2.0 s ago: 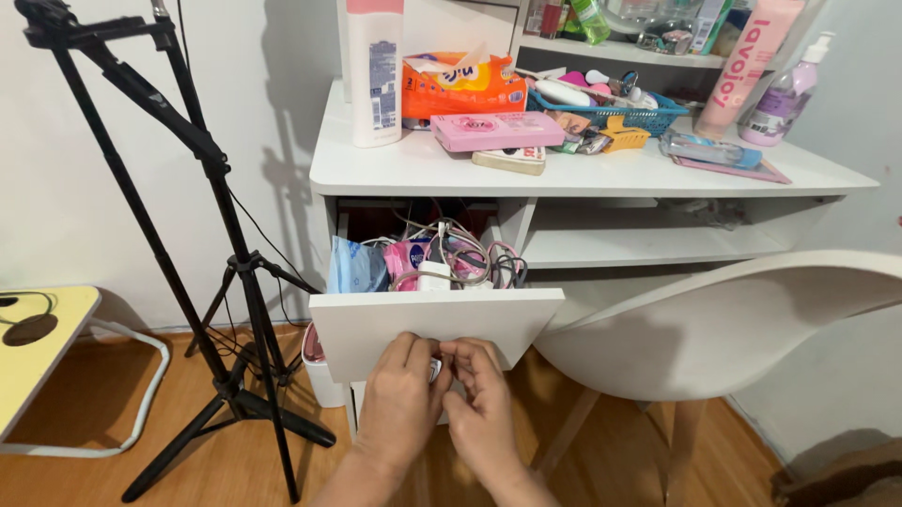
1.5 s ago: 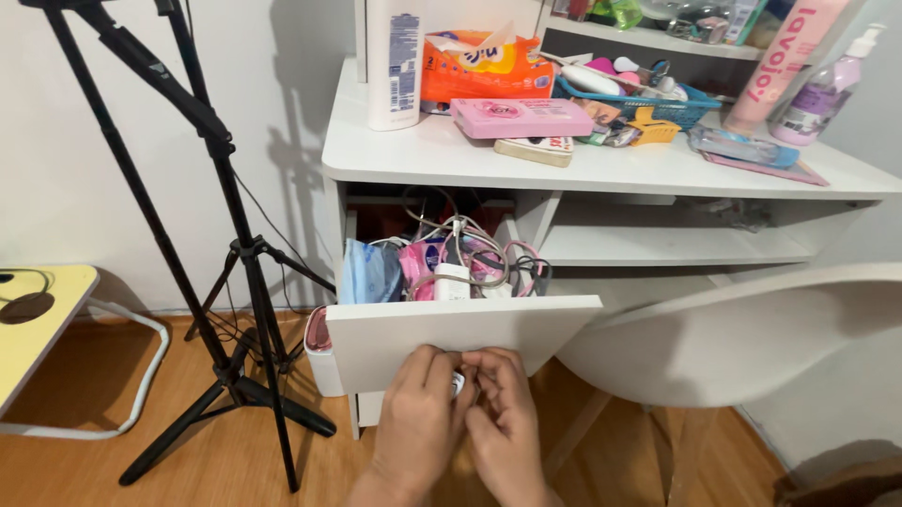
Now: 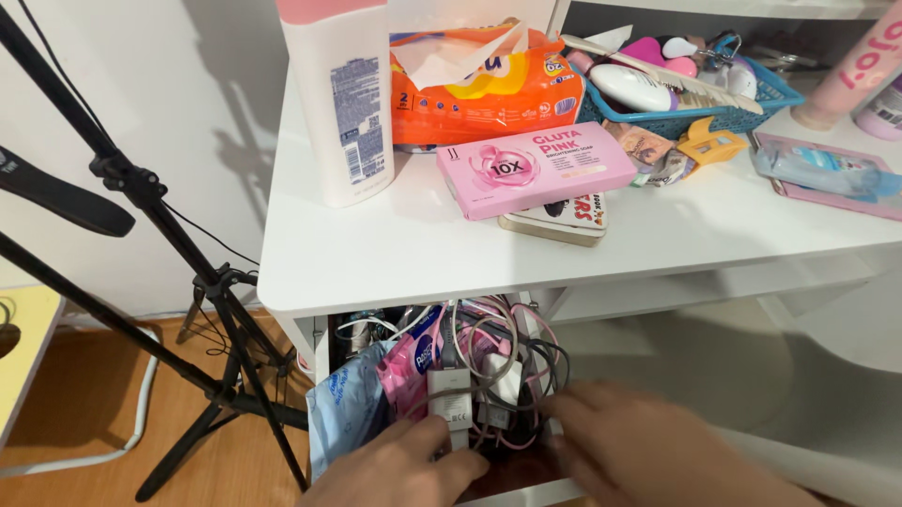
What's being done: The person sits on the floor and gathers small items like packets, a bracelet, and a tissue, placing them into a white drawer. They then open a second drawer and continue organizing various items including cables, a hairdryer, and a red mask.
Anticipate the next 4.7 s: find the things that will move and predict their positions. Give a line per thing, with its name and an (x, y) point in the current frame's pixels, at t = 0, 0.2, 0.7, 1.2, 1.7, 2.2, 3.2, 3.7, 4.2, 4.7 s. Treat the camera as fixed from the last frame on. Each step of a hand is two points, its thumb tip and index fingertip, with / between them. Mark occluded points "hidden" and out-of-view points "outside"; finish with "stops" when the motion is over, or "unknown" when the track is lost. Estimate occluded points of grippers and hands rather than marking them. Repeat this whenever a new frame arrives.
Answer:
white plastic chair: (761, 387) (761, 387) (761, 387) (761, 387) (761, 387) (761, 387) (899, 426) outside (805, 421) (805, 421)
bundle of cables, chargers and packets: (444, 380) (444, 380) (434, 356) (444, 373) (444, 357) (435, 349) (425, 355) (425, 355) (425, 355) (426, 338)
left hand: (453, 493)/(475, 465) (444, 491)/(460, 467) (443, 421)/(423, 402) (457, 394)/(437, 362) (444, 425)/(458, 332) (457, 426)/(458, 322) (763, 500)/(768, 496) outside outside/(713, 452) (431, 430)/(418, 401)
right hand: (566, 451)/(554, 414) (516, 475)/(511, 437) (442, 439)/(443, 414) (451, 414)/(454, 377) (456, 448)/(465, 410) (461, 445)/(463, 354) outside outside (712, 503)/(698, 383) (455, 439)/(448, 375)

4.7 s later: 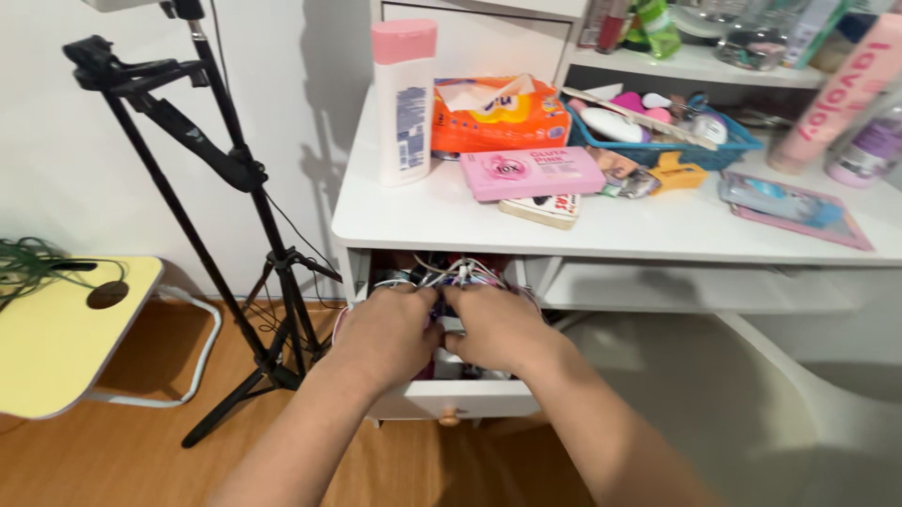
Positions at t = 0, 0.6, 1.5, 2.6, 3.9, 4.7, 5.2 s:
bundle of cables, chargers and packets: (444, 303) (448, 327) (445, 338) (447, 332) (440, 315) (462, 330) (630, 311)
left hand: (434, 330)/(428, 315) (420, 326)/(422, 279) (441, 341)/(413, 253) (447, 373)/(421, 279) (447, 355)/(438, 283) (455, 359)/(492, 283) (597, 339)/(661, 268)
right hand: (450, 346)/(452, 307) (481, 356)/(456, 288) (474, 375)/(484, 256) (485, 379)/(476, 268) (460, 362)/(481, 294) (456, 378)/(508, 291) (595, 349)/(670, 286)

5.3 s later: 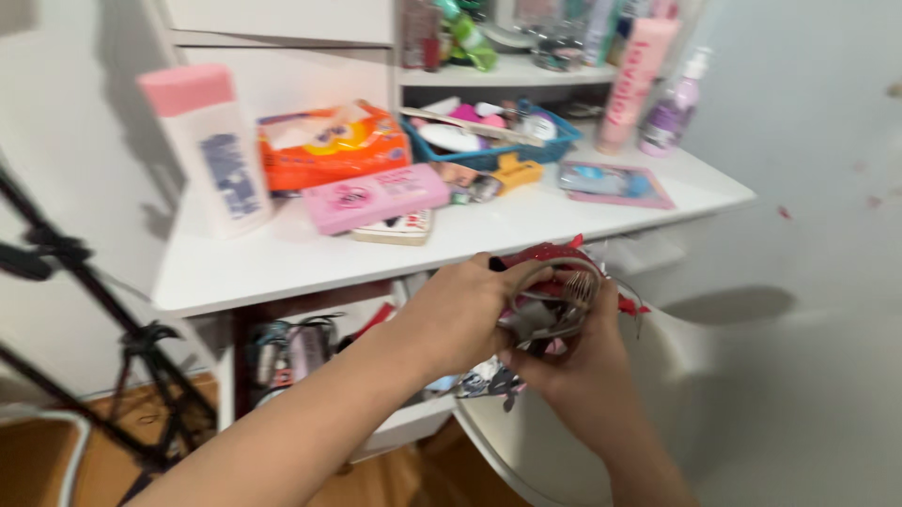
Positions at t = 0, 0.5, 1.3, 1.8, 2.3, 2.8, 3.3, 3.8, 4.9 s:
bundle of cables, chargers and packets: (547, 307) (597, 367) (617, 379) stops
bunch with pink hairdryer, box and red watch: (307, 355) (307, 355) (307, 355) (329, 394) (315, 390) (323, 387) (327, 380) (324, 381) (335, 374)
left hand: (506, 337)/(551, 258) (597, 355)/(627, 328) (571, 367)/(571, 333) (322, 374)/(314, 355) (297, 450)/(293, 347) (328, 424)/(313, 367) (329, 427)/(327, 392) (332, 433)/(298, 357) (333, 433)/(323, 359)
right hand: (504, 348)/(555, 285) (600, 367)/(651, 329) (562, 322)/(613, 300) (310, 343)/(333, 318) (345, 419)/(308, 368) (366, 415)/(361, 328) (353, 421)/(352, 355) (354, 418)/(340, 376) (351, 431)/(332, 355)

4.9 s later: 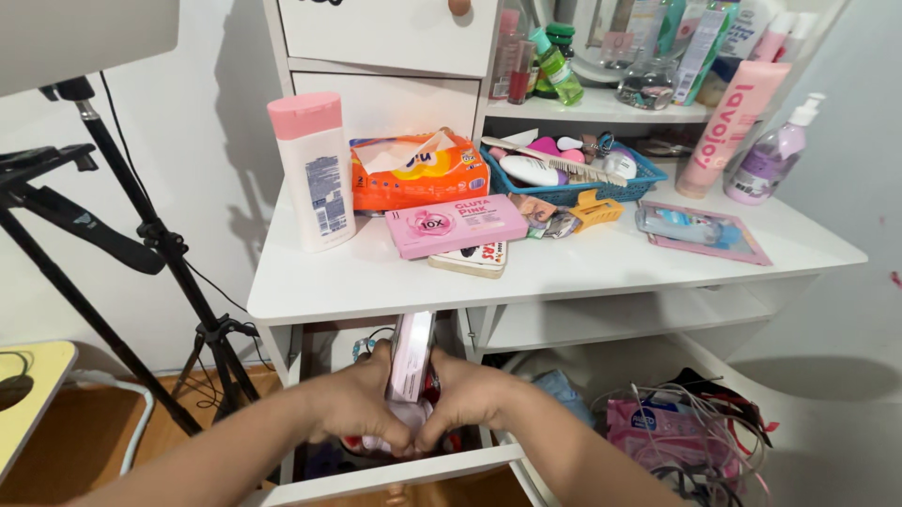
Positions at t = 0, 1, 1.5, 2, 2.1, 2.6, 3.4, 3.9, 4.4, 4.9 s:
bunch with pink hairdryer, box and red watch: (406, 387) (468, 370) (669, 390) (683, 426) (683, 432) (666, 444) (645, 453) stops
handful of small items with clear bottle and light-up toy: hidden (407, 448) (407, 448) (407, 448) (407, 448) (407, 448) (407, 448) (407, 448) (393, 431) (395, 422)
left hand: (406, 449)/(397, 371) (427, 437)/(472, 339) (646, 442)/(664, 370) (658, 455)/(692, 409) (667, 462)/(694, 412) (646, 486)/(668, 407) (387, 416)/(380, 345) (369, 463)/(394, 405) (388, 476)/(389, 466) (372, 470)/(367, 458)
right hand: (422, 450)/(404, 368) (442, 448)/(445, 334) (638, 448)/(647, 374) (653, 485)/(675, 429) (642, 491)/(698, 418) (652, 475)/(706, 450) (399, 415)/(411, 369) (404, 433)/(408, 415) (394, 452)/(415, 451) (420, 461)/(423, 433)

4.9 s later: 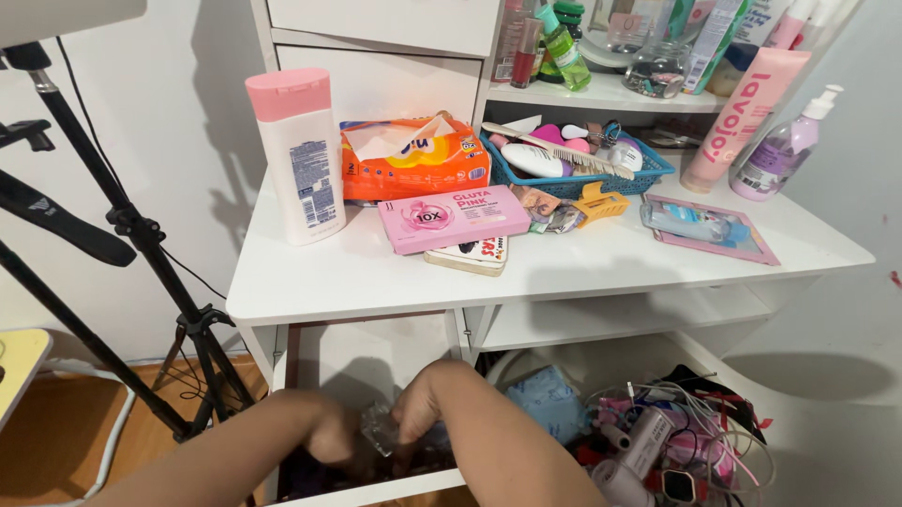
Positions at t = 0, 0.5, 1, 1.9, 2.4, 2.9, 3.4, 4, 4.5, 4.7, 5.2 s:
handful of small items with clear bottle and light-up toy: (381, 431) (380, 436) (380, 426) (377, 424) (379, 417) (381, 411) (377, 410) (458, 398) (682, 413) (773, 430) outside
left hand: (356, 473)/(351, 458) (378, 468)/(360, 468) (384, 464)/(390, 447) (384, 464)/(396, 449) (388, 461)/(383, 401) (393, 447)/(392, 429) (380, 451)/(381, 414) (446, 422)/(460, 406) (595, 428)/(613, 403) (664, 444)/(685, 434) outside
right hand: (407, 461)/(410, 429) (404, 470)/(404, 426) (404, 457)/(411, 456) (401, 459)/(402, 460) (403, 456)/(394, 453) (404, 457)/(392, 450) (402, 447)/(391, 441) (458, 428)/(447, 415) (606, 438)/(579, 418) (695, 458)/(641, 428) (774, 505)/(740, 484)

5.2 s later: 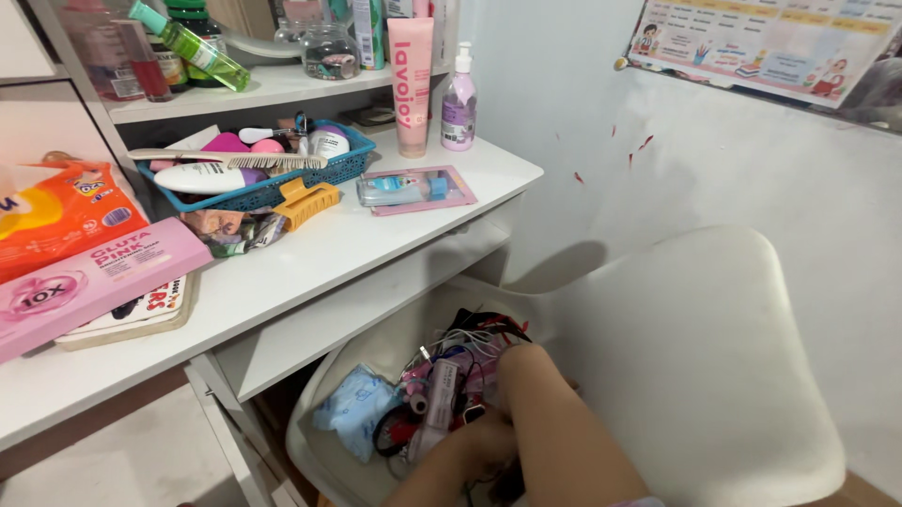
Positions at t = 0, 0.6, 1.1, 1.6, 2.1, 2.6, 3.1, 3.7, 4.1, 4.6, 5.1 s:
handful of small items with clear bottle and light-up toy: (510, 458) (479, 456) (479, 456) (479, 456) (479, 456) (479, 456) (479, 456) (479, 456) (479, 456) (479, 456) hidden
handful of small red and dark trinkets: hidden outside outside outside outside outside outside outside (400, 379) (488, 382) hidden
left hand: (550, 436)/(552, 425) (490, 425)/(491, 411) (195, 489)/(223, 451) outside outside outside outside outside/(178, 496) (406, 393)/(398, 383) (504, 398)/(496, 366) (377, 394)/(353, 370)
right hand: (541, 403)/(523, 397) (499, 397)/(496, 377) (236, 466)/(266, 428) outside outside outside outside outside/(171, 501) (411, 400)/(395, 388) (501, 388)/(503, 374) (362, 369)/(365, 365)

